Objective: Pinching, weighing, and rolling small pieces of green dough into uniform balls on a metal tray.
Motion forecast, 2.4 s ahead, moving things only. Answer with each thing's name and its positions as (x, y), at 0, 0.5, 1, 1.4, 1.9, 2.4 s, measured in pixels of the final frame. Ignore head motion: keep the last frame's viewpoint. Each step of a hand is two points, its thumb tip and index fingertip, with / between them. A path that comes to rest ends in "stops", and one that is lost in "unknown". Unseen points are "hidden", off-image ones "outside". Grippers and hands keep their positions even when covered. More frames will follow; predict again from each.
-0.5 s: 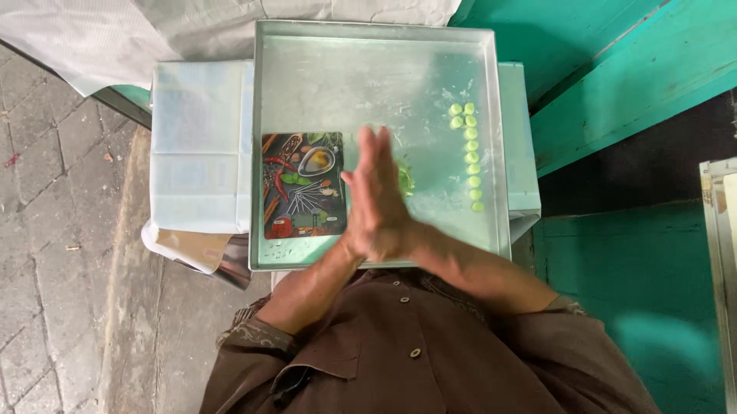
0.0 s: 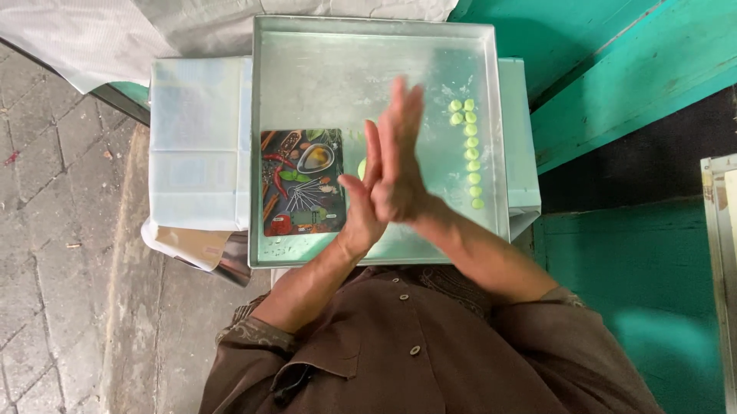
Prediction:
left hand: (344, 173)/(369, 110) (331, 183)/(361, 125) (316, 179)/(348, 113) (340, 183)/(367, 119) (316, 188)/(350, 120) (313, 178)/(338, 109)
right hand: (373, 202)/(388, 117) (373, 200)/(390, 113) (369, 200)/(391, 115) (379, 212)/(412, 108) (375, 229)/(392, 141) (371, 217)/(381, 145)

